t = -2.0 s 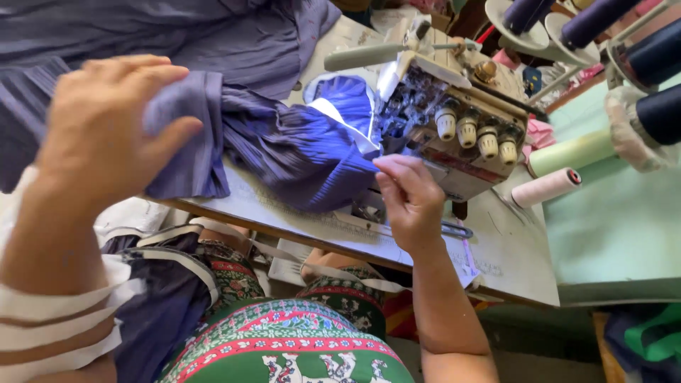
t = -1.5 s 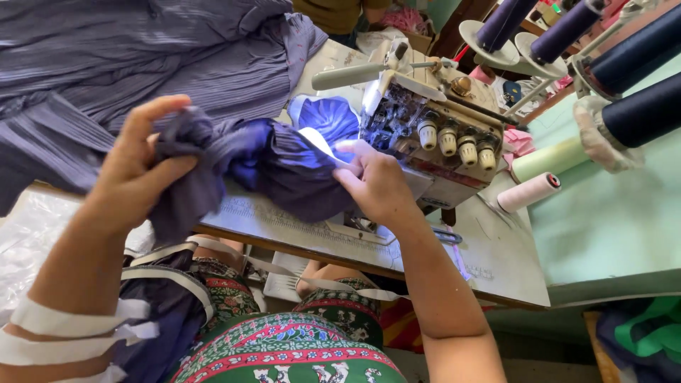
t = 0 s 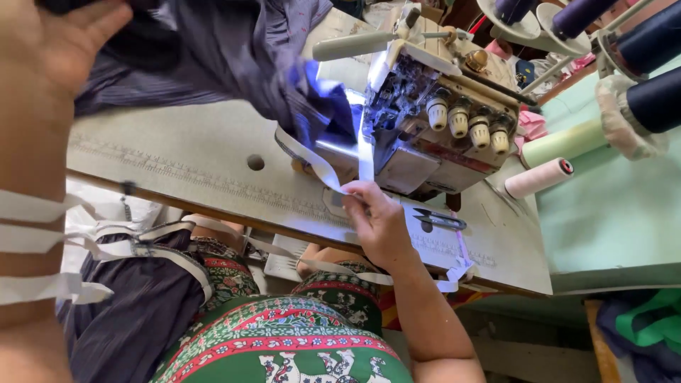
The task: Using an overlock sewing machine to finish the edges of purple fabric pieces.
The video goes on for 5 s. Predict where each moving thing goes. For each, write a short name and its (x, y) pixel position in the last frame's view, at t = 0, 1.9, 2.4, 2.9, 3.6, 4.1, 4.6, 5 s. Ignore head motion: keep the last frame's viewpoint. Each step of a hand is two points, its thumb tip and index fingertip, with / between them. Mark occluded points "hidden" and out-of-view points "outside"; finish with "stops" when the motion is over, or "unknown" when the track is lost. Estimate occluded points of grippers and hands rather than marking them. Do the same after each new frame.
purple pleated garment: (245, 69) (214, 184) (215, 168) (257, 162) (236, 128) (240, 123) (219, 116) (262, 162)
white elastic loop: (335, 179) (227, 220) (201, 221) (313, 227) (367, 193) (363, 187) (359, 139) (336, 228)
right hand: (346, 200)/(342, 194) (354, 147)/(350, 138) (307, 202)/(301, 178) (333, 232)/(326, 228) (365, 241)/(357, 235) (356, 228)/(353, 221) (374, 157)/(368, 149) (368, 178)/(358, 169)

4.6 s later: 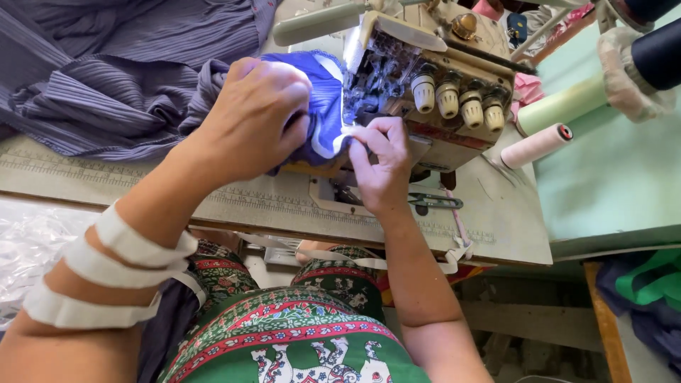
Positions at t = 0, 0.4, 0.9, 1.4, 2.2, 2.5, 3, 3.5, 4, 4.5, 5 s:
purple pleated garment: (170, 112) (221, 165) (175, 158) (174, 149) (175, 123) (182, 126) (186, 122) (167, 116) (229, 149) (239, 144) (171, 115)
white elastic loop: (336, 122) (315, 231) (347, 151) (333, 211) (343, 169) (347, 166) (346, 163) (335, 102) (344, 158) (349, 137) (330, 87)
left hand: (301, 118)/(289, 121) (287, 377)/(249, 381) (353, 227)/(364, 205) (316, 194)/(331, 157) (331, 151)/(338, 139) (302, 144)/(327, 149) (301, 137)/(331, 145) (309, 102)/(325, 101) (341, 233)/(322, 239) (341, 205)/(342, 206) (325, 105)/(314, 93)
right hand: (356, 141)/(348, 133) (349, 167)/(338, 158) (292, 326)/(299, 324) (320, 342)/(310, 330) (323, 255)/(325, 243) (345, 241)/(336, 233) (343, 235)/(335, 227) (344, 161)/(334, 152) (366, 163)/(361, 158) (391, 146)/(391, 145) (435, 215)/(431, 199)

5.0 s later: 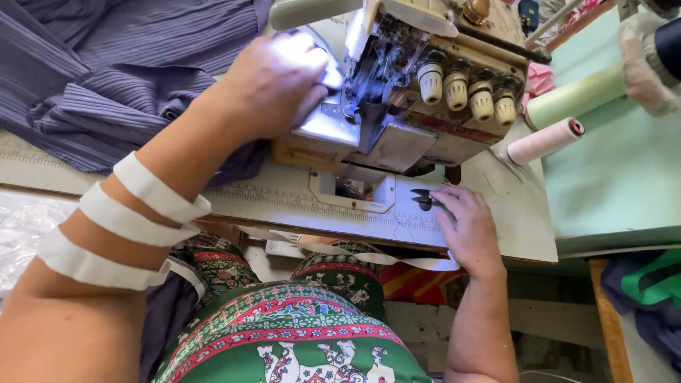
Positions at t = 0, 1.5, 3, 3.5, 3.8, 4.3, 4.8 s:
purple pleated garment: (160, 101) (35, 217) hidden (110, 251) outside outside outside
white elastic loop: (330, 72) (288, 110) hidden hidden (138, 261) (116, 254) (100, 253)
black thread snips: (434, 198) (411, 173) (438, 207) stops
left hand: (324, 92)/(313, 78) (274, 173)/(279, 166) (308, 295)/(310, 170) outside unknown
right hand: (438, 209)/(434, 192) (401, 181)/(409, 158) (648, 84)/(676, 86) outside (96, 195)/(69, 183) (213, 281)/(189, 260) (359, 213)/(355, 203)

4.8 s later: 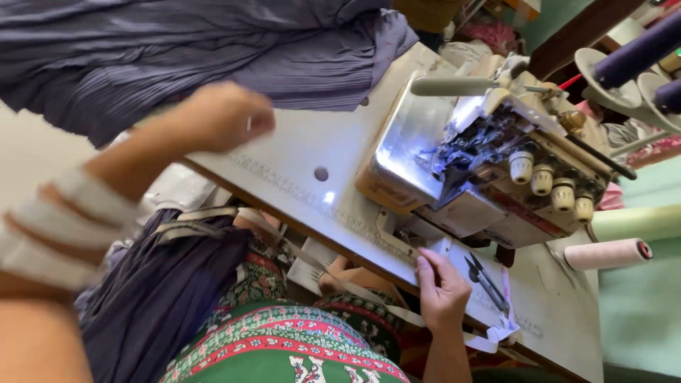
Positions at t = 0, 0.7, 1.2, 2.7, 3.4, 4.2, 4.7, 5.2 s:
purple pleated garment: (202, 59) (314, 41) (247, 161) (332, 170) (361, 135) (287, 166) (355, 168) (355, 168)
white elastic loop: hidden hidden hidden (258, 209) (258, 209) (258, 209) (426, 223) (440, 218)
left hand: (265, 134)/(268, 139) (347, 17)/(339, 14) (263, 161)/(260, 155) (420, 178)/(428, 168) (441, 205)/(442, 142) (406, 139)/(414, 153) (424, 244)/(435, 241) (408, 277)/(414, 279)
right hand: (422, 263)/(420, 252) (427, 258)/(424, 250) (418, 256)/(415, 251) (429, 222)/(429, 219) (471, 209)/(458, 211) (322, 259)/(320, 240) (485, 231)/(472, 231) (512, 231)/(497, 208)

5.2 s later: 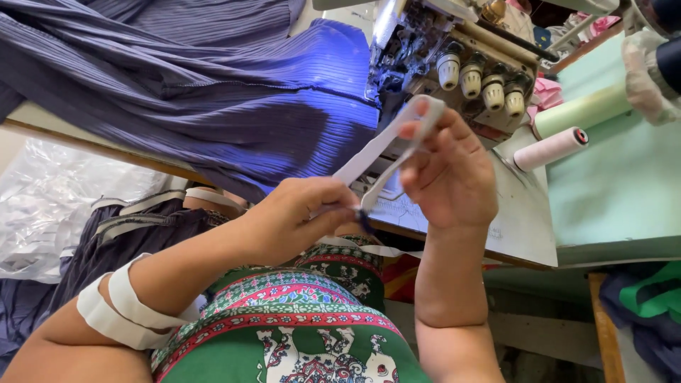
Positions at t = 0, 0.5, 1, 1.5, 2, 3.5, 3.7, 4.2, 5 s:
purple pleated garment: (213, 101) (213, 101) (213, 101) (213, 101) (213, 101) (213, 101) (213, 101) (213, 101) (258, 64)
white elastic loop: (388, 149) (360, 192) (351, 232) (372, 199) (345, 206) (355, 187) (356, 181) (334, 172) (320, 175)
left hand: (348, 208)/(355, 208) (347, 192)/(368, 198) (377, 247)/(377, 234) (319, 218)/(320, 229) (343, 203)/(366, 202) (352, 186)/(355, 180) (357, 185)/(350, 186) (377, 115)/(367, 115) (362, 93)/(358, 97)
right hand: (440, 138)/(421, 117) (351, 209)/(363, 163) (360, 219)/(353, 215) (436, 168)/(444, 155) (376, 195)/(372, 190) (365, 182)/(362, 187) (366, 183)/(363, 188) (373, 138)/(365, 134) (370, 125)/(359, 114)

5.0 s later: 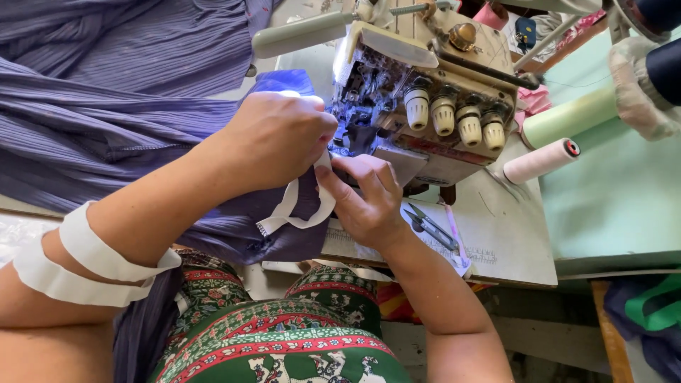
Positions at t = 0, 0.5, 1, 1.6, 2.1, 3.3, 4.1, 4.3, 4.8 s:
purple pleated garment: (181, 138) (176, 135) (176, 126) (181, 124) (171, 128) (222, 172) (155, 144) (138, 167) (160, 222)
white elastic loop: (298, 207) (299, 206) (301, 175) (312, 165) (313, 163) (319, 171) (306, 163) (302, 161) (290, 153)
left hand: (324, 136)/(320, 140) (326, 134)/(327, 138) (309, 121)/(304, 113) (329, 79)/(320, 80) (328, 74)/(322, 70) (226, 297)/(234, 298) (292, 150)/(294, 130) (266, 153)/(287, 134) (282, 280)/(272, 268)
right hand: (330, 179)/(317, 168) (333, 182)/(323, 172) (328, 180)/(318, 164) (330, 165)/(328, 143) (329, 164)/(328, 141) (292, 246)/(301, 242) (389, 120)/(355, 109) (386, 141)/(361, 134) (298, 197)/(289, 198)

